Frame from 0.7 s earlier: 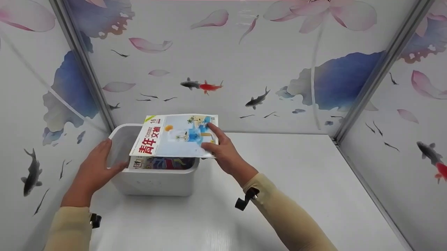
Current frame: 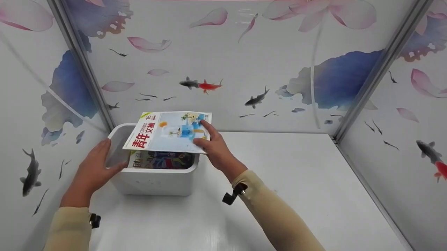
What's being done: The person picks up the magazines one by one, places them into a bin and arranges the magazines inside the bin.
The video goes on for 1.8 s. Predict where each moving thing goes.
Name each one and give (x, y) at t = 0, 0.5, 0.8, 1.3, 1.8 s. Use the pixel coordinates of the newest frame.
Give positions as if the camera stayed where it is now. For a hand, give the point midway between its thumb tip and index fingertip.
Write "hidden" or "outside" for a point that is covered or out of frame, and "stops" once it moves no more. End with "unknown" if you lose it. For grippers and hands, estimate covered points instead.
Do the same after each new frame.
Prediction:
light blue magazine with red title: (170, 132) (163, 133) (159, 134) (157, 136) (154, 138)
right hand: (201, 131) (195, 131) (190, 131) (187, 132) (183, 133)

